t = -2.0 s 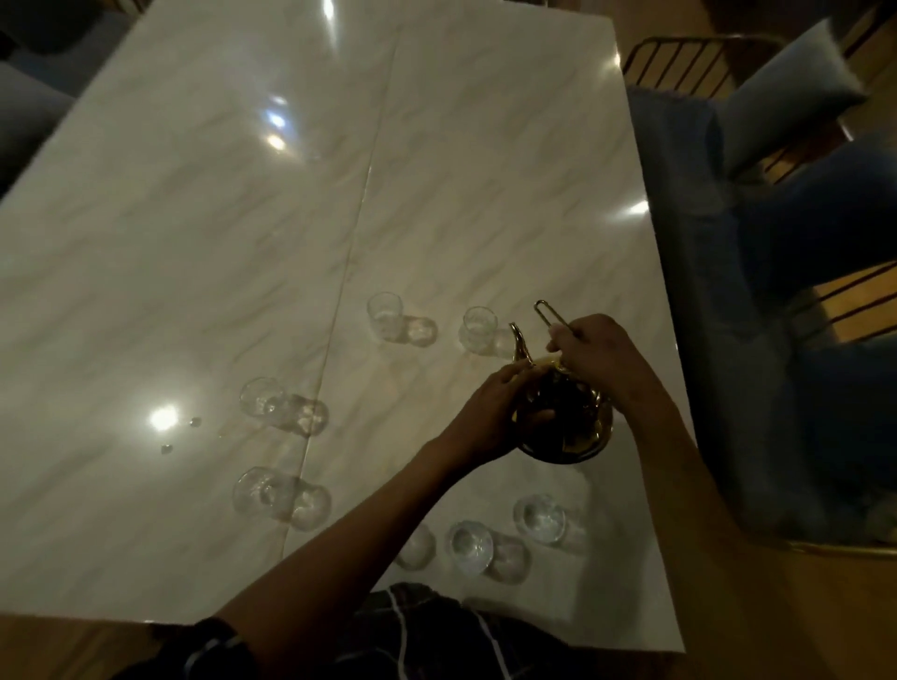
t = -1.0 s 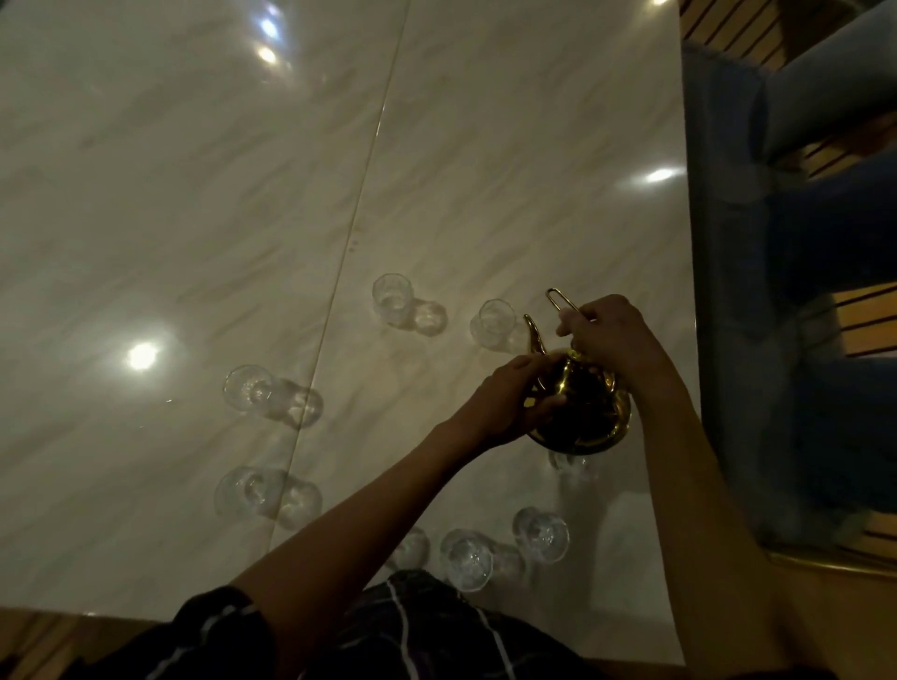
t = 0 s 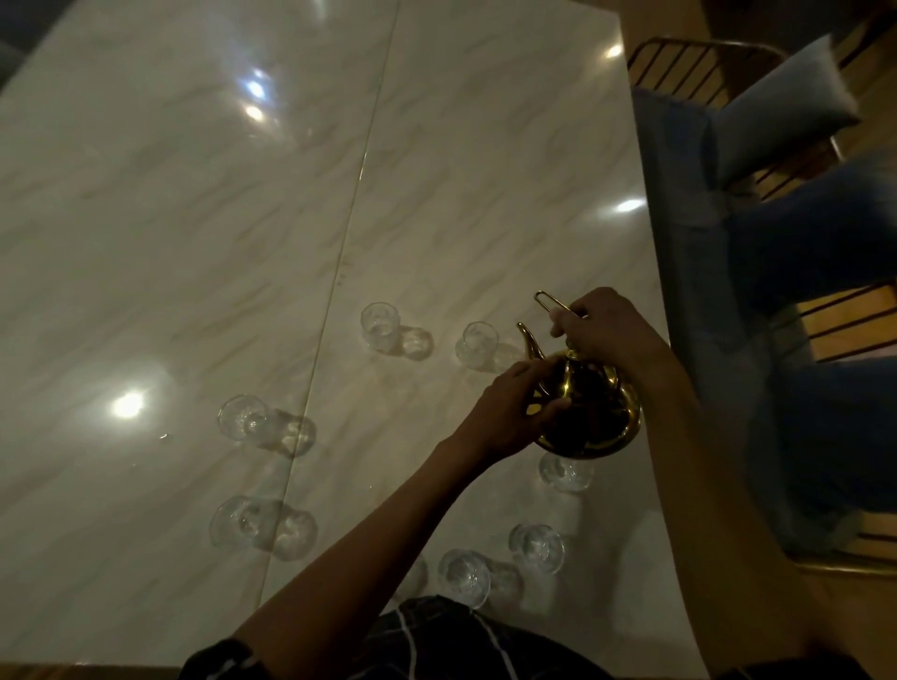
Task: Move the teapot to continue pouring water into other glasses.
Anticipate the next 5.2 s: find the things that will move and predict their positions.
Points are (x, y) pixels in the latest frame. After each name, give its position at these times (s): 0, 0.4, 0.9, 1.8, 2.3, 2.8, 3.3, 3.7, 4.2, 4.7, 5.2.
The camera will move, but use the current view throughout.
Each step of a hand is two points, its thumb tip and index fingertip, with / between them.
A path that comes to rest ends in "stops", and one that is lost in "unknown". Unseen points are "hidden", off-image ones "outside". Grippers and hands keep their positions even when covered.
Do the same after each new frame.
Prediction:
gold metal teapot: (586, 405) (585, 401) (584, 400) (588, 395) (589, 394) (590, 394) (590, 394) (588, 394) (589, 395) (581, 399) (549, 407)
left hand: (566, 397)/(560, 352) (565, 392)/(559, 349) (567, 393)/(560, 349) (570, 388)/(564, 344) (570, 386)/(565, 342) (571, 387)/(564, 343) (571, 387)/(565, 341) (570, 386)/(564, 342) (572, 388)/(564, 342) (563, 393)/(557, 349) (541, 399)/(535, 361)
right hand: (554, 308)/(554, 332) (552, 304)/(550, 329) (552, 303)/(551, 326) (553, 297)/(553, 319) (552, 298)/(553, 323) (551, 299)/(552, 323) (553, 297)/(553, 320) (550, 297)/(551, 320) (553, 298)/(553, 322) (547, 304)/(547, 328) (528, 317)/(523, 339)

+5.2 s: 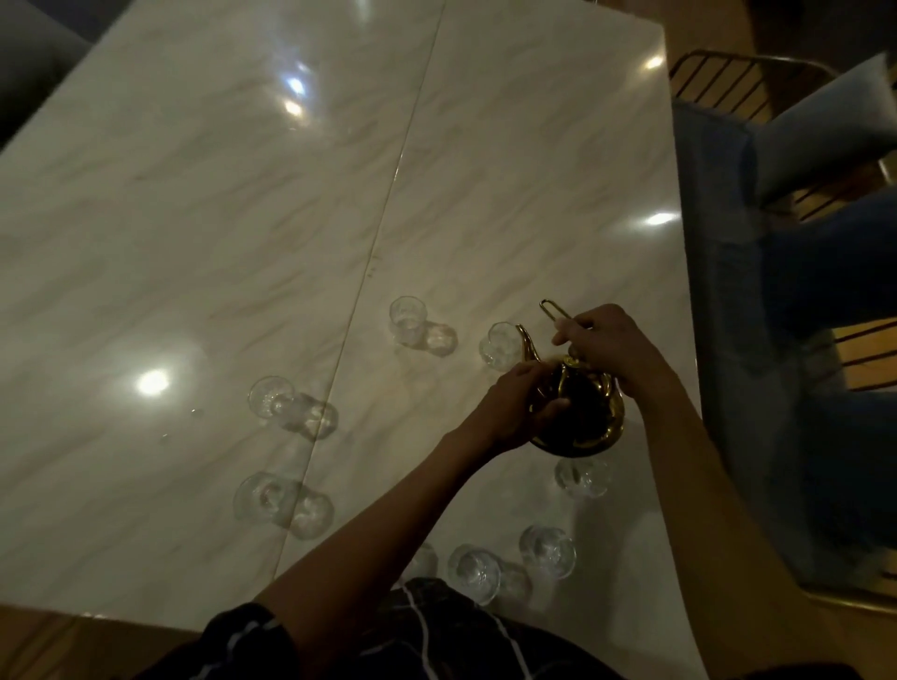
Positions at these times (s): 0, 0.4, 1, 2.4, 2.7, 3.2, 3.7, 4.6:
gold metal teapot: (575, 408) (506, 396) (465, 372) (504, 350) stops
left hand: (567, 399)/(563, 362) (496, 391)/(491, 350) (455, 367)/(447, 326) (488, 350)/(473, 299) stops
right hand: (560, 317)/(553, 339) (488, 318)/(481, 335) (431, 280)/(431, 301) (447, 250)/(456, 272) stops

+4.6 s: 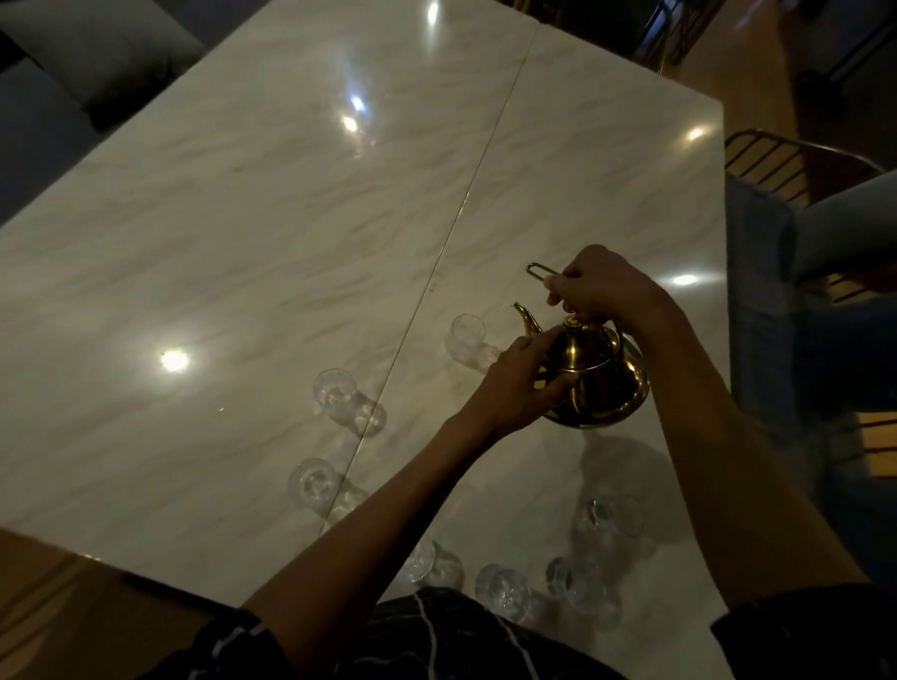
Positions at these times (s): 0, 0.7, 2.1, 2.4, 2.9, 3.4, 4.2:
gold metal teapot: (590, 373) (589, 372) (586, 369) (584, 369) (578, 373) (569, 384) (495, 498)
left hand: (571, 372)/(558, 323) (571, 371)/(558, 321) (568, 369)/(556, 321) (567, 371)/(555, 324) (564, 372)/(552, 325) (558, 385)/(544, 339) (473, 502)/(451, 453)
right hand: (547, 276)/(551, 297) (544, 273)/(548, 292) (541, 272)/(544, 293) (541, 275)/(544, 297) (540, 277)/(543, 297) (540, 292)/(538, 314) (455, 432)/(457, 451)

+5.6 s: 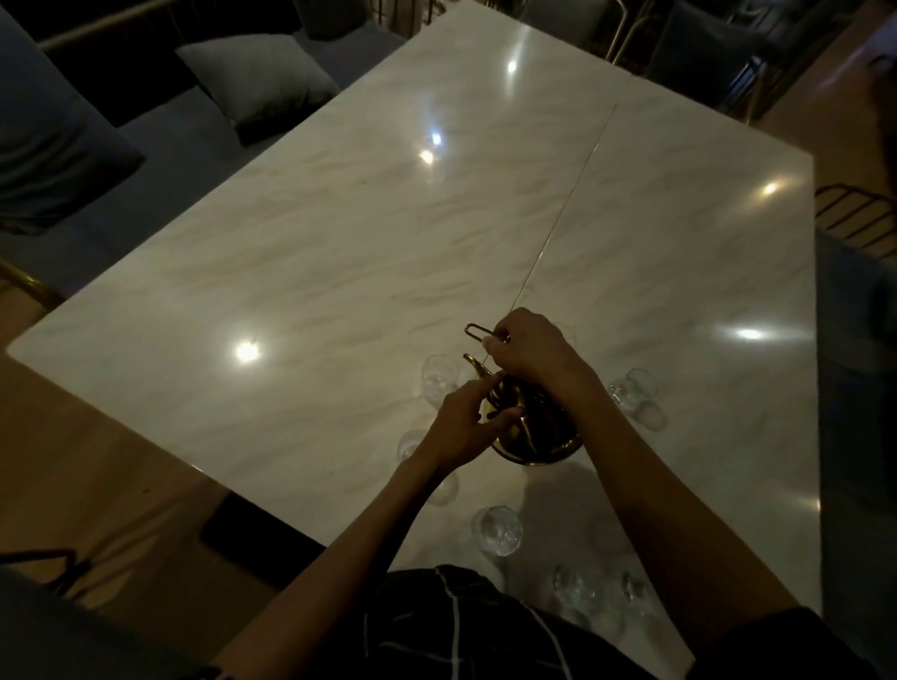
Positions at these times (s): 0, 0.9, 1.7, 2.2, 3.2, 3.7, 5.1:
gold metal teapot: (533, 415) (560, 404) stops
left hand: (515, 405)/(508, 368) (542, 393)/(530, 352) stops
right hand: (488, 335)/(498, 346) (505, 317)/(515, 325) (500, 318)/(508, 327) stops

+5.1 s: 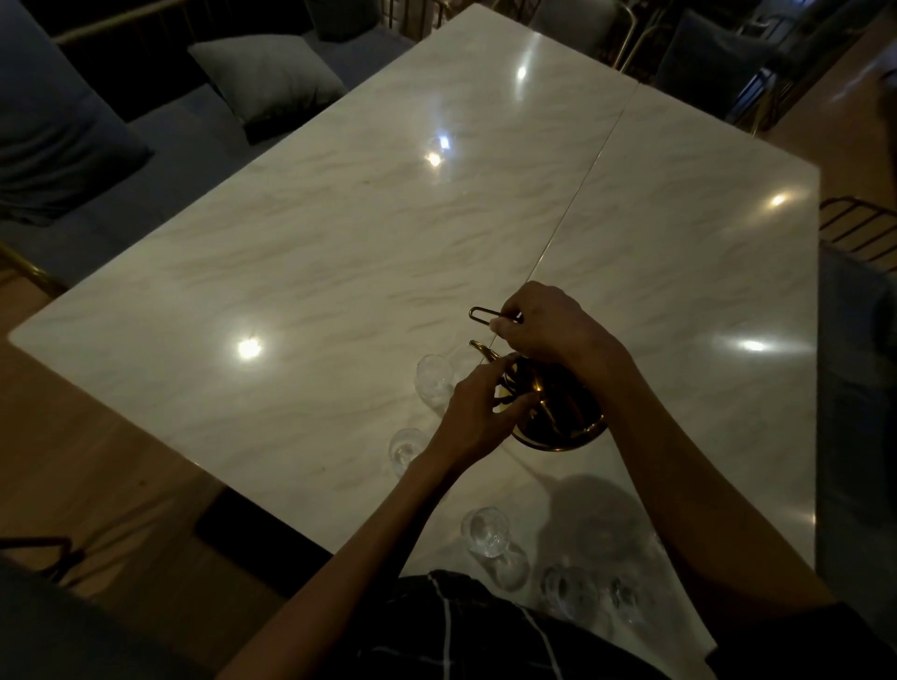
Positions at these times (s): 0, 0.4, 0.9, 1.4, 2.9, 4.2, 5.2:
gold metal teapot: (551, 400) (551, 398) (547, 401) (536, 402) (540, 511) (567, 497) (569, 499)
left hand: (534, 391)/(526, 353) (535, 389)/(527, 351) (531, 392)/(523, 354) (523, 392)/(511, 354) (515, 504)/(497, 468) (542, 488)/(512, 443) (540, 490)/(515, 445)
right hand: (492, 317)/(498, 324) (493, 315)/(499, 322) (488, 318)/(496, 323) (481, 318)/(491, 326) (459, 444)/(466, 439) (471, 432)/(480, 427) (468, 435)/(476, 429)

